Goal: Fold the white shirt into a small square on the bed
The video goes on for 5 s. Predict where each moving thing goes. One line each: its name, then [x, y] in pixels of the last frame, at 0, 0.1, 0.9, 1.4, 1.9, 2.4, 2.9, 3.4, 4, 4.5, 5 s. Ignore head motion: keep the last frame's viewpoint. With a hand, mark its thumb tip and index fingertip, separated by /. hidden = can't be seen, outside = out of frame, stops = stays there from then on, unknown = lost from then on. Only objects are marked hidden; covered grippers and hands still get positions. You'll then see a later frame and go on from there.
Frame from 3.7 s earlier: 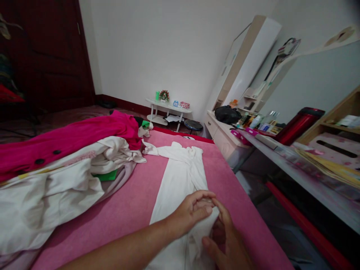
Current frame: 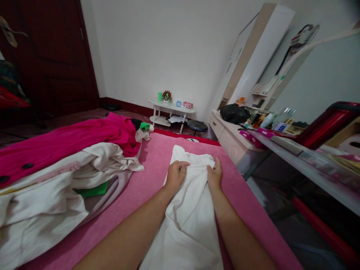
white long-sleeved shirt: [190, 204] [191, 204] [191, 211] [187, 206] [191, 203] [191, 206] [191, 206] [184, 211] [185, 210] [186, 213] [187, 229]
left hand: [186, 167]/[190, 165] [184, 168]/[189, 166] [183, 170]/[187, 168] [183, 170]/[187, 168] [184, 170]/[187, 168] [183, 170]/[187, 168] [183, 170]/[187, 168] [182, 170]/[186, 167] [196, 166]/[190, 179] [200, 177]/[199, 178] [200, 235]/[204, 226]

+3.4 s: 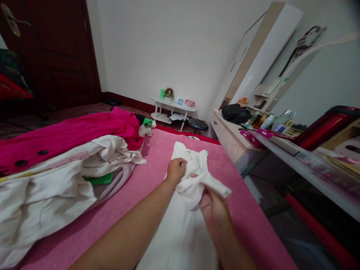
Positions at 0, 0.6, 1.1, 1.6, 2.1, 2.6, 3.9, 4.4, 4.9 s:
white long-sleeved shirt: [184, 202] [186, 202] [187, 203] [188, 215] [189, 205] [185, 206] [184, 217] [182, 233] [191, 220]
left hand: [183, 165]/[187, 163] [197, 162]/[191, 173] [201, 172]/[200, 172] [200, 221]/[204, 214] [187, 256]/[192, 251] unknown
right hand: [204, 182]/[195, 178] [208, 182]/[210, 170] [222, 177]/[224, 167] [219, 222]/[215, 222] [208, 212]/[204, 205] [210, 202]/[209, 198] [209, 193]/[210, 179] [204, 233]/[198, 222] [218, 265]/[201, 269]

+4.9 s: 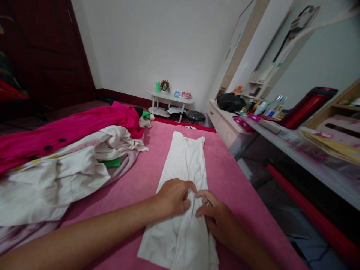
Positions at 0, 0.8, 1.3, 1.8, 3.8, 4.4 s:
white long-sleeved shirt: [188, 187] [189, 193] [186, 186] [185, 185] [192, 168] [188, 178]
left hand: [185, 201]/[195, 193] [185, 223]/[184, 220] [191, 218]/[198, 214] [181, 213]/[190, 195] [184, 161]/[189, 159] [178, 164]/[185, 161]
right hand: [210, 215]/[197, 218] [209, 240]/[203, 242] [218, 234]/[213, 233] unknown

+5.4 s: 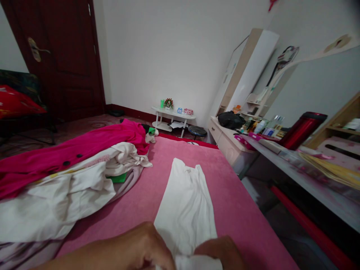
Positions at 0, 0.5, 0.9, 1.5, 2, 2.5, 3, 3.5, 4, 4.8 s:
white long-sleeved shirt: [186, 211] [189, 200] [188, 196] [197, 161] [189, 171] stops
left hand: outside [178, 170]/[175, 173] [174, 167]/[174, 163] [193, 147]/[185, 134] [170, 177]/[178, 180] [191, 170]/[193, 162] [186, 165]/[184, 159] [179, 165]/[175, 159] [178, 165]/[174, 159] [178, 165]/[175, 166]
right hand: [196, 267]/[191, 264] [203, 180]/[202, 182] [206, 177]/[207, 175] [213, 151]/[215, 148] [209, 187]/[204, 184] [195, 169]/[195, 161] [199, 169]/[203, 164] [200, 169]/[207, 165] [200, 169]/[203, 167] [200, 169]/[204, 165]

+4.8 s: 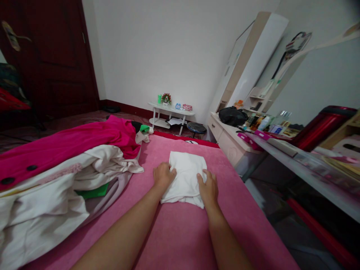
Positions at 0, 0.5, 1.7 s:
left hand: [174, 170]/[170, 170] [176, 164]/[177, 157] [196, 207]/[194, 183]
right hand: [200, 174]/[204, 169] [186, 181]/[181, 170] [198, 177]/[202, 171]

